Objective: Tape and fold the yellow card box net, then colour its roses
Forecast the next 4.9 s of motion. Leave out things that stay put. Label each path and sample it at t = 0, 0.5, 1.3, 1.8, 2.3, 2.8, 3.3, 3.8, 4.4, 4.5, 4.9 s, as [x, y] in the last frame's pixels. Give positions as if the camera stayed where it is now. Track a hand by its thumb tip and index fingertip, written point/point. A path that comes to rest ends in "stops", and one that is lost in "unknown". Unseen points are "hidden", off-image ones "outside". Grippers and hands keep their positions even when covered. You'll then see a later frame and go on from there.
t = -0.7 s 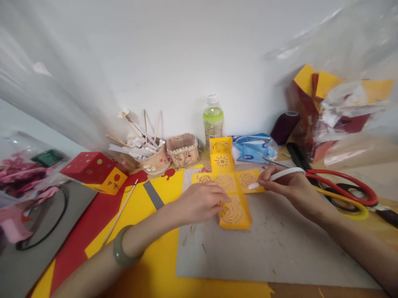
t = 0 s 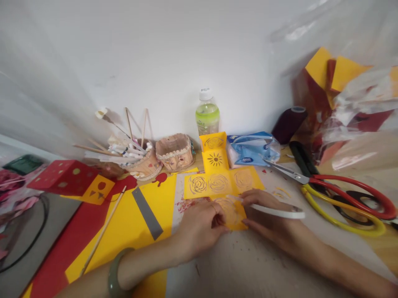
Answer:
thin white tape roll: [278, 212] [271, 215] [265, 215] [266, 221] [267, 220] [270, 228] [282, 228] [294, 228] [294, 233] [296, 229] [296, 228]
left hand: [225, 230]/[223, 226] [221, 231]/[220, 232] [213, 228]/[217, 230] [212, 229]/[217, 231] [211, 230]/[217, 232] [219, 232]/[217, 228] [218, 230]/[215, 229] [218, 231]/[217, 229] [221, 227]/[221, 231] [228, 226]/[230, 229] [244, 228]/[245, 229]
right hand: [246, 217]/[243, 207] [241, 214]/[235, 204] [234, 223]/[240, 231] [234, 226]/[239, 235] stops

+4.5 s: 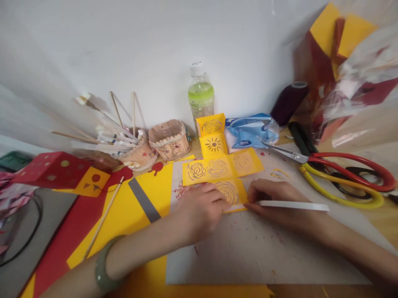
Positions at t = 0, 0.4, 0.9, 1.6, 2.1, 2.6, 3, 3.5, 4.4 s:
thin white tape roll: [294, 205] [291, 203] [291, 209] [291, 207] [302, 195] [298, 212] [262, 224] [278, 188] [299, 148]
left hand: [226, 208]/[228, 210] [242, 208]/[243, 209] [237, 206]/[241, 211] [243, 213]/[240, 219] [244, 202]/[247, 196] [289, 291]/[325, 297] outside [225, 215]/[236, 191] [219, 220]/[220, 215]
right hand: [253, 200]/[254, 206] [255, 203]/[249, 206] [253, 204]/[246, 210] [252, 197]/[251, 207] [259, 193]/[252, 191] [262, 270]/[233, 245] outside [314, 226]/[283, 222] [249, 222]/[231, 212]

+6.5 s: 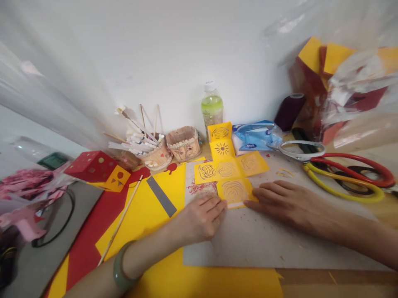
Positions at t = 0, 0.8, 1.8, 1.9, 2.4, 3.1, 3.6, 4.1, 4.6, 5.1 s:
right hand: [266, 209]/[246, 204] [244, 216]/[229, 208] [238, 200]/[235, 212] [236, 200]/[235, 212] [235, 198]/[233, 210] [234, 197]/[235, 208] [231, 199]/[234, 209] [232, 200]/[231, 206] [233, 202]/[232, 209] [234, 200]/[234, 205]

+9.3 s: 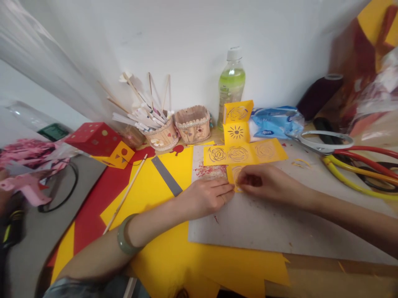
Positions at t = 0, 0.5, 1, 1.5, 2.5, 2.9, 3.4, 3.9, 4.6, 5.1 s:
yellow card box net with cut-out roses: [238, 154] [238, 154] [238, 155] [243, 155] [257, 158] [245, 162] [247, 165] [247, 166] [246, 165] [246, 161]
left hand: [229, 196]/[234, 193] [229, 196]/[234, 192] [229, 195]/[235, 194] [231, 197]/[234, 197] [264, 178]/[259, 173] [252, 169]/[246, 163] [258, 174]/[250, 172] [257, 172]/[253, 173] [256, 171]/[252, 171] [258, 170]/[254, 165]
right hand: [244, 185]/[242, 190] [241, 189]/[244, 198] [271, 178]/[274, 184] [378, 190]/[367, 187] [278, 174]/[273, 177] [262, 165]/[262, 174] [267, 168]/[260, 168] [264, 173]/[256, 171] [263, 168]/[253, 172] [260, 169]/[258, 178]

